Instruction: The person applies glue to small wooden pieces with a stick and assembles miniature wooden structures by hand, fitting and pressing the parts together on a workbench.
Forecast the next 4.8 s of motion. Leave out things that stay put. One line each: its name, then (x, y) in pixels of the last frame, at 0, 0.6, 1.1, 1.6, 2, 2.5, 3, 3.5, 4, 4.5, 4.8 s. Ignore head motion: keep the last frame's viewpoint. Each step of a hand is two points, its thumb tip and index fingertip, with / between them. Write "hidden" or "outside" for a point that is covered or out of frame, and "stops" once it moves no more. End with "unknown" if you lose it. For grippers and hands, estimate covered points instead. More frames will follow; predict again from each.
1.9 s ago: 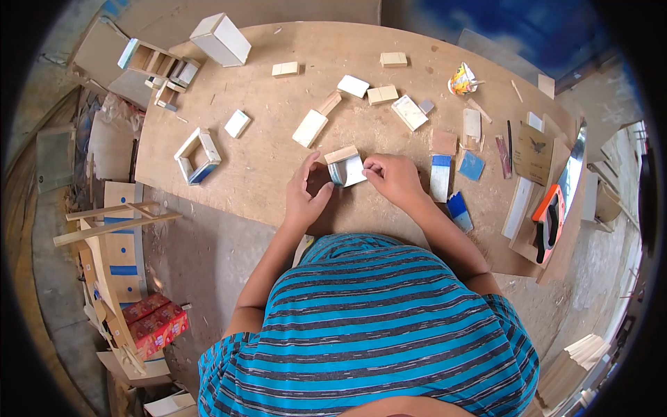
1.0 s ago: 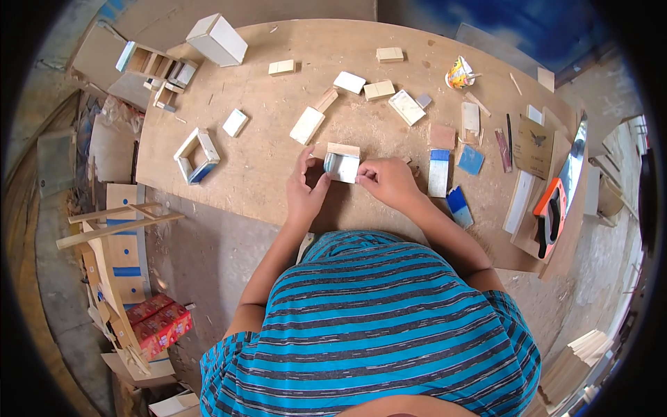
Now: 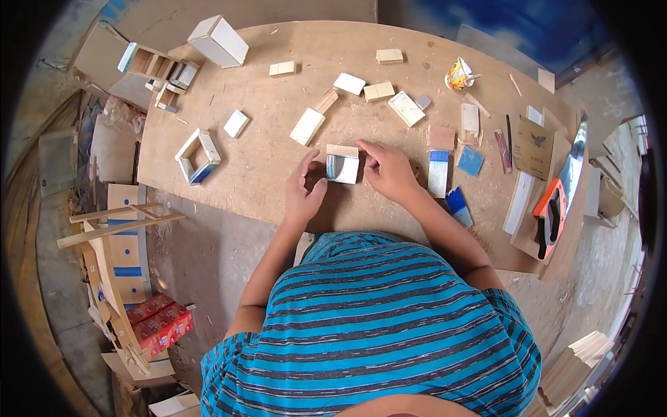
small blue-edged wooden piece: (330, 167) (327, 165) (329, 167) (329, 162) (328, 160) (331, 165) (334, 168) (343, 167) (341, 166) (343, 168) (344, 172)
left hand: (325, 182)/(317, 153) (329, 178)/(316, 153) (330, 179)/(319, 158) (332, 173)/(322, 156) (328, 175)/(319, 152) (336, 186)/(308, 139) (343, 186)/(309, 136) (345, 184)/(315, 134) (341, 176)/(306, 131) stops
right hand: (368, 169)/(358, 144) (360, 179)/(359, 142) (354, 186)/(353, 134) (353, 181)/(351, 130) (353, 180)/(349, 128) (358, 179)/(344, 126) (351, 173)/(350, 141) (341, 177)/(347, 163) (348, 176)/(348, 162) (354, 173)/(350, 162) (356, 176)/(352, 164)

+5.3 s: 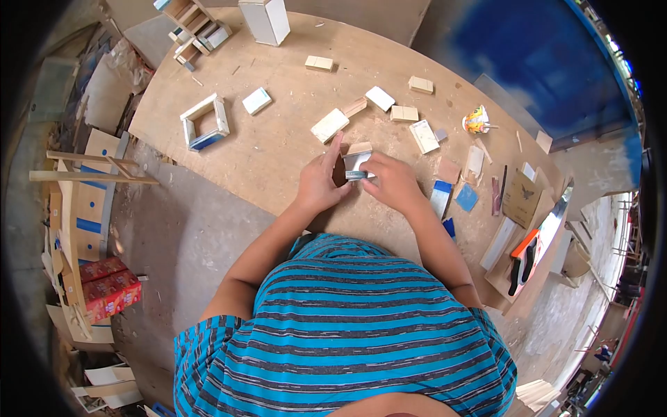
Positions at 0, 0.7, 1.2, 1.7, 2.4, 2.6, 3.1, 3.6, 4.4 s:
right hand: (366, 183)/(364, 172) (354, 179)/(364, 175) (351, 179)/(363, 173) (379, 180)/(385, 169) (377, 179)/(378, 169) (364, 181)/(370, 169) (349, 179)/(362, 175) stops

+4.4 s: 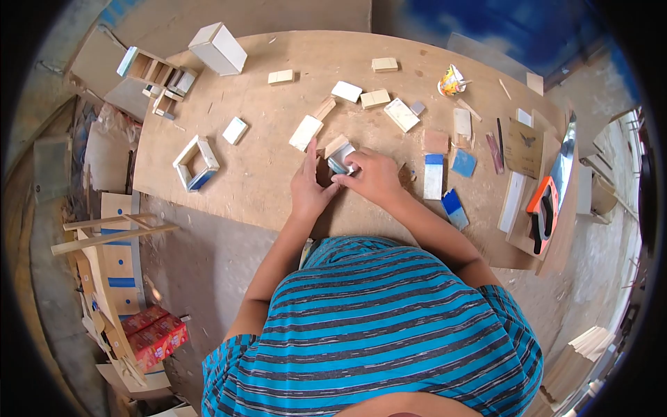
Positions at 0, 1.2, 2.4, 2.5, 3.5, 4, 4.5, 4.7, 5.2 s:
small wooden assembly with white base: (340, 153) (336, 155) (339, 162) (338, 160) (335, 168) stops
small blue-edged wooden piece: (338, 166) (331, 166) (337, 172) (335, 171) (328, 175) stops
pale rectangular wooden block: (305, 132) (340, 183) (305, 157) (309, 154) (316, 139) stops
left hand: (341, 183)/(311, 138) (311, 179)/(327, 182) (300, 175)/(296, 170) (303, 170)/(297, 163) (334, 185)/(310, 159) (328, 180)/(316, 171) (328, 181)/(316, 169) (328, 181)/(316, 166) (327, 195)/(311, 162)
right hand: (337, 179)/(350, 168) (357, 176)/(350, 165) (351, 184)/(347, 165) (351, 180)/(348, 161) (348, 168)/(338, 144) (350, 163)/(342, 147) (350, 163)/(343, 148) (352, 173)/(339, 142) (353, 187)/(338, 133)

